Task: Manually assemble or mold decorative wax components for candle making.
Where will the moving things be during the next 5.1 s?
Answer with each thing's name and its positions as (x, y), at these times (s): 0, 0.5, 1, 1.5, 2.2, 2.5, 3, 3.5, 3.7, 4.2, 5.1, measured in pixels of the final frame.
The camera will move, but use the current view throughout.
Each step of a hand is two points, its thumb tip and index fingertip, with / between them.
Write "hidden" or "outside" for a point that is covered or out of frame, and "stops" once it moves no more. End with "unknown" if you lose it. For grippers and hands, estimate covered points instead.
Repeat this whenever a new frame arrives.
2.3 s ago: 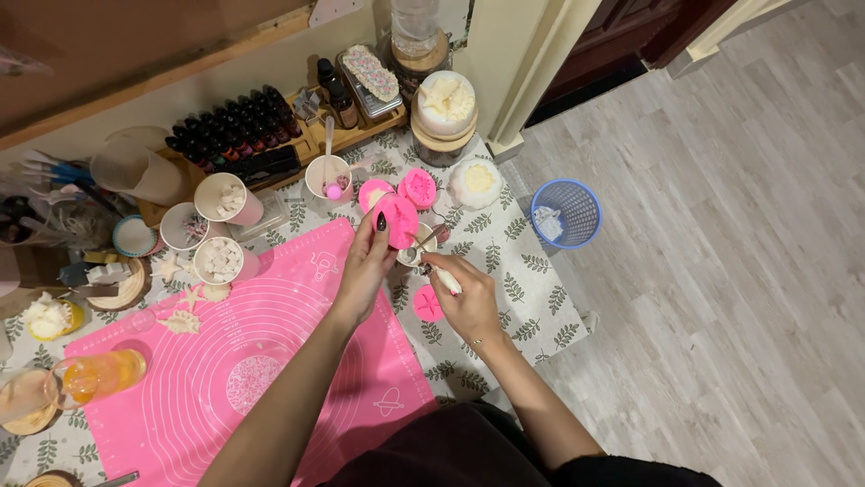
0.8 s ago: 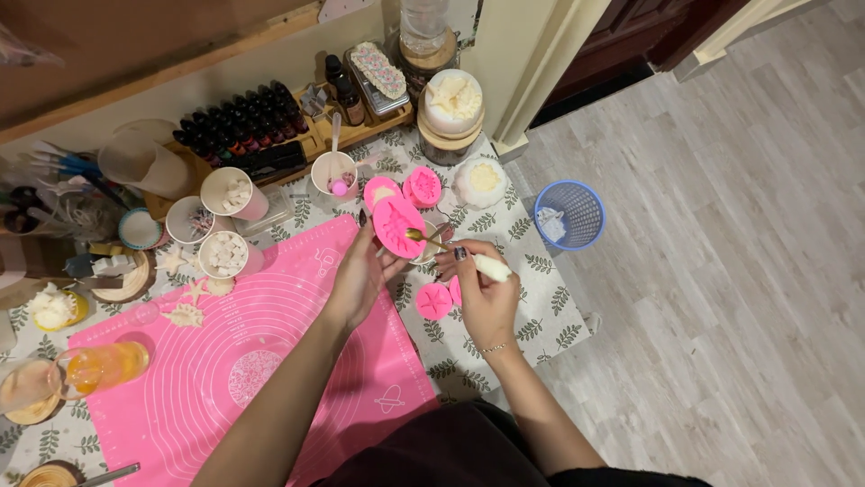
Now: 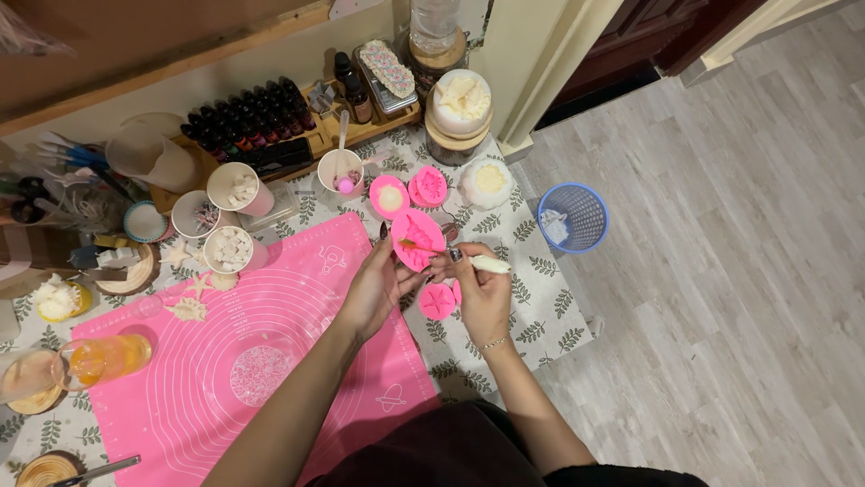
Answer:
oval pink silicone mold with branching pattern: (416, 238) (420, 241) (423, 244) (424, 254) (425, 275) (419, 276) (420, 279) (405, 313) (435, 348) (479, 337) (459, 335)
small white-handled brush: (457, 256) (455, 257) (459, 255) (462, 250) (481, 256) (450, 273) (455, 275) (508, 260) (535, 278) (498, 281) (436, 248)
left hand: (388, 237)/(413, 231) (391, 241)/(416, 236) (395, 244)/(418, 237) (396, 247)/(422, 241) (398, 260)/(417, 268) (395, 259)/(415, 265) (395, 260)/(417, 271) (388, 300)/(404, 312) (426, 330)/(427, 323) (474, 328)/(476, 316) (369, 244)/(360, 234)
right hand: (460, 254)/(453, 249) (462, 257)/(453, 250) (464, 252)/(455, 249) (468, 246)/(459, 244) (480, 255)/(473, 251) (453, 286)/(439, 271) (450, 280)/(442, 263) (510, 268)/(501, 259) (556, 284)/(537, 273) (515, 290)/(493, 277) (466, 218)/(471, 210)

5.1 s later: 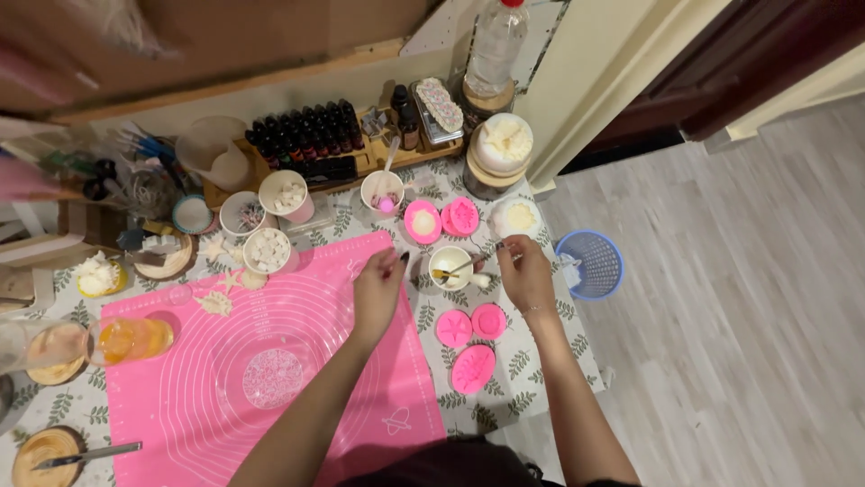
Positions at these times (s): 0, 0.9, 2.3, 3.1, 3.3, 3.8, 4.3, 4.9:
small white-handled brush: (462, 277) (462, 277) (462, 277) (512, 285) (504, 282) (501, 284) (491, 279) (490, 282)
round pink silicone mold filled with white wax: (423, 222) (411, 230) (452, 295) (437, 250) (439, 254) (437, 255) (434, 267) (440, 275)
left hand: (401, 264)/(393, 253) (423, 246)/(405, 236) (423, 294)/(436, 295) (418, 251)/(423, 240) (418, 253)/(425, 243) (419, 256)/(425, 246) (411, 251)/(430, 254) (420, 252)/(435, 269)
right hand: (500, 251)/(505, 244) (514, 278)/(514, 270) (489, 303)/(469, 304) (514, 297)/(515, 286) (510, 297)/(507, 280) (511, 293)/(507, 285) (503, 292)/(498, 279) (499, 292)/(496, 280)

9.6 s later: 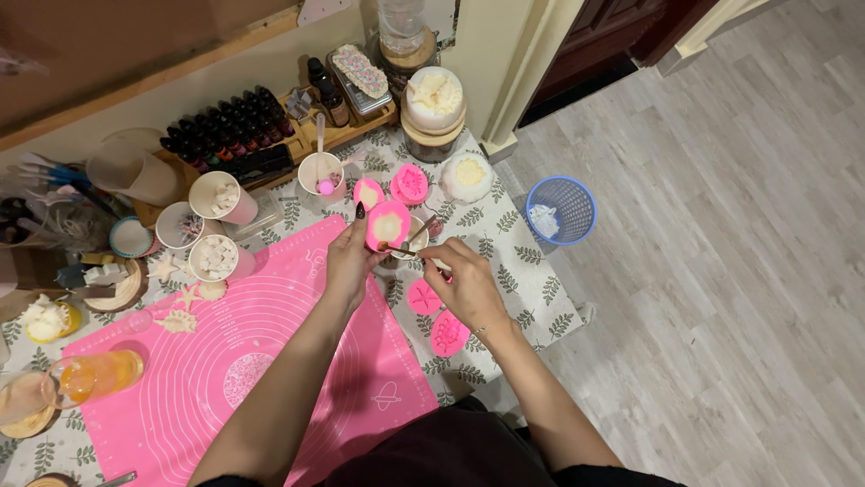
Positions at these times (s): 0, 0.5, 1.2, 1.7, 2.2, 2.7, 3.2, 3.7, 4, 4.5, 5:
round pink silicone mold filled with white wax: (388, 226) (383, 221) (380, 218) (372, 226) (366, 257) (352, 319) (337, 303) (343, 308) (345, 301) (362, 314) (348, 311)
left hand: (360, 217)/(378, 222) (357, 218)/(374, 222) (353, 217)/(371, 219) (332, 225)/(357, 216) (319, 267)/(341, 249) (311, 300)/(320, 285) (283, 302)/(293, 290) (288, 306)/(299, 296) (297, 309)/(303, 284) (322, 309)/(339, 294) (306, 302)/(313, 292)
right hand: (428, 267)/(422, 254) (432, 268)/(426, 253) (434, 269)/(428, 254) (419, 264)/(416, 247) (397, 260)/(385, 250) (368, 286)/(347, 287) (363, 309)/(347, 293) (367, 309)/(352, 295) (369, 304)/(350, 287) (358, 313)/(350, 286) (349, 311)/(345, 288)

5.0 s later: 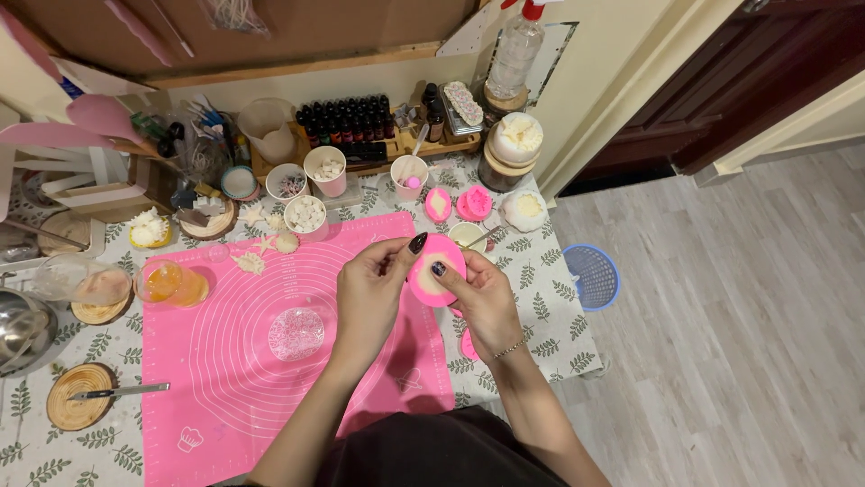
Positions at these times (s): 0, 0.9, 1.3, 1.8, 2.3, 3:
left hand: (415, 249)/(413, 248) (411, 244)/(414, 244) (422, 261)/(424, 252) (404, 246)/(391, 229) (408, 244)/(395, 229) (405, 250)/(401, 239)
right hand: (439, 269)/(435, 253) (443, 265)/(437, 253) (445, 288)/(437, 261) (446, 273)/(438, 255) (471, 259)/(453, 251) (475, 260)/(453, 254)

